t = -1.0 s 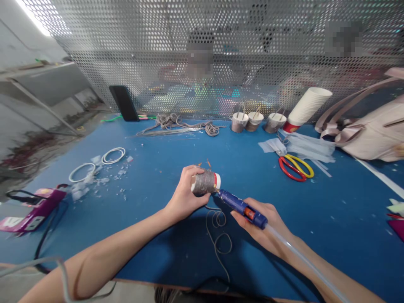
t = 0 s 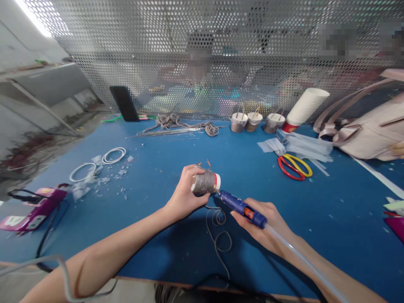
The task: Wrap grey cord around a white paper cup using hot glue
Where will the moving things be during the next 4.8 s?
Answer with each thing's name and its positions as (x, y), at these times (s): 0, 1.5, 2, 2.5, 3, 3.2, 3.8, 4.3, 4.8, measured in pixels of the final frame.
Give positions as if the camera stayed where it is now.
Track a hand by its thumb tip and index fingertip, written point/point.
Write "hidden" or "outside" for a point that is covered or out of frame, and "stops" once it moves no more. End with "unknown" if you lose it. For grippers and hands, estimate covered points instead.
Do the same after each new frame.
cord-wrapped paper cup: (205, 183) (206, 183) (206, 185) (205, 189) stops
blue hot glue gun: (241, 207) (242, 208) (246, 202) (245, 208) (247, 205) (248, 204) (249, 202) (249, 205) (245, 212)
left hand: (207, 192)/(205, 174) (207, 195)/(207, 171) (207, 198)/(209, 170) (203, 204)/(209, 177) (198, 204)/(209, 182) (198, 205)/(208, 184) (198, 207)/(206, 188) (198, 206)/(205, 187) (201, 207)/(205, 183)
right hand: (234, 212)/(245, 221) (235, 211)/(250, 223) (237, 208)/(253, 221) (236, 213)/(253, 223) (238, 212)/(254, 222) (239, 211)/(255, 221) (240, 210)/(254, 220) (238, 215)/(254, 224) (235, 220)/(252, 229)

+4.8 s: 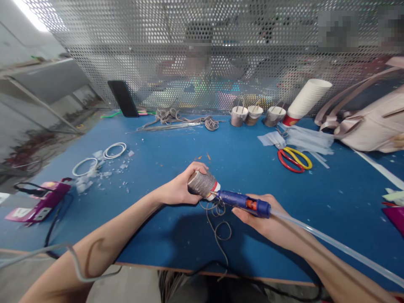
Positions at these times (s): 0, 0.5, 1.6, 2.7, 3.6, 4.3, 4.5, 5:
cord-wrapped paper cup: (204, 184) (203, 186) (203, 176) (212, 191) stops
blue hot glue gun: (244, 202) (257, 184) (246, 157) stops
grey cord: (215, 218) (215, 218) (215, 218) (220, 232) stops
left hand: (201, 199)/(205, 176) (200, 200)/(203, 175) (208, 188)/(200, 165) (214, 200)/(214, 172) (218, 208)/(218, 178) (215, 207)/(218, 176) (216, 208)/(218, 175) (212, 209)/(216, 177)
right hand: (234, 210)/(251, 219) (247, 190)/(260, 211) (259, 181)/(263, 185) (228, 197)/(223, 198) (226, 201)/(224, 203) stops

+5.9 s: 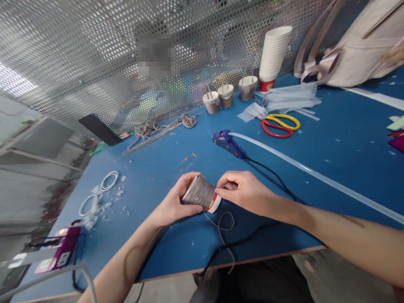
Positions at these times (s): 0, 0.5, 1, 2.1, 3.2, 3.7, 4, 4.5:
left hand: (202, 209)/(199, 175) (202, 208)/(202, 174) (203, 204)/(204, 175) (209, 200)/(200, 174) (209, 201)/(197, 177) stops
right hand: (216, 191)/(219, 193) (215, 191)/(218, 194) (214, 194)/(218, 197) (212, 196)/(214, 201) (213, 189)/(216, 195) stops

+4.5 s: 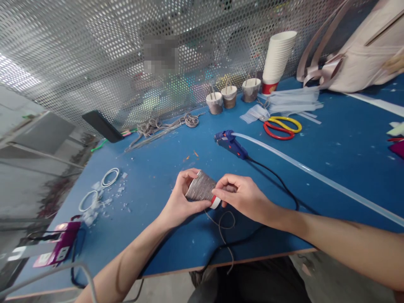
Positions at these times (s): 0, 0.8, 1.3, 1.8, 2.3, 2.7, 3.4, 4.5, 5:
cord-wrapped paper cup: (202, 188) (202, 188) (202, 188) (203, 185) (203, 188) (201, 184) (189, 175) (186, 169) (185, 170)
blue hot glue gun: (231, 142) (231, 142) (231, 142) (231, 142) (231, 142) (231, 142) (231, 142) (228, 143) (222, 169)
grey cord: (220, 225) (220, 225) (220, 225) (219, 225) (220, 225) (218, 225) (207, 214) stops
left hand: (211, 203)/(196, 179) (208, 200)/(196, 180) (206, 201)/(195, 179) (205, 199)/(196, 180) (210, 200)/(201, 178) (208, 197)/(196, 178) (198, 188)/(180, 169) (195, 177)/(180, 160) (194, 178)/(180, 161)
right hand: (212, 192)/(218, 196) (212, 190)/(218, 193) (212, 189)/(218, 192) (212, 190)/(217, 194) (212, 191)/(216, 196) (216, 201)/(217, 206) (235, 237)/(226, 225) (223, 152)/(225, 157) (218, 177)/(228, 178)

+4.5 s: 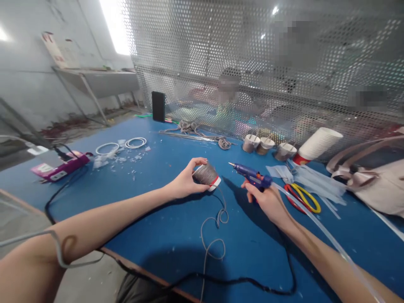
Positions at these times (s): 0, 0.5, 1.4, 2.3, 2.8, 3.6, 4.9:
blue hot glue gun: (254, 178) (239, 196) (236, 200) (238, 200) (239, 201) (239, 203) (245, 195)
right hand: (245, 183)/(242, 189) (233, 200)/(238, 208) (230, 205)/(233, 207) (232, 203)/(240, 212) (233, 206)/(237, 213) (233, 208)/(237, 214) (238, 199)/(249, 216)

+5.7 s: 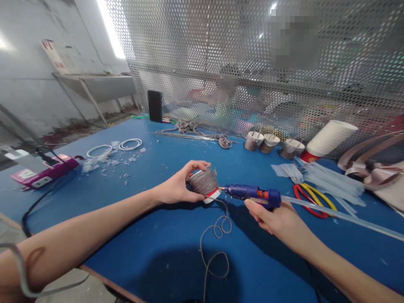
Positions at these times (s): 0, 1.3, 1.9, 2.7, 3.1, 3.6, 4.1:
blue hot glue gun: (252, 194) (253, 189) (250, 202) (247, 207) (246, 209) (265, 169) (241, 168)
left hand: (204, 199)/(205, 172) (203, 200)/(203, 172) (203, 196)/(202, 173) (205, 193)/(203, 170) stops
right hand: (244, 200)/(257, 219) (245, 192)/(257, 211) (243, 207)/(256, 221) (236, 214)/(251, 226) (236, 217)/(245, 226) (255, 170)/(253, 186) (237, 174)/(237, 172)

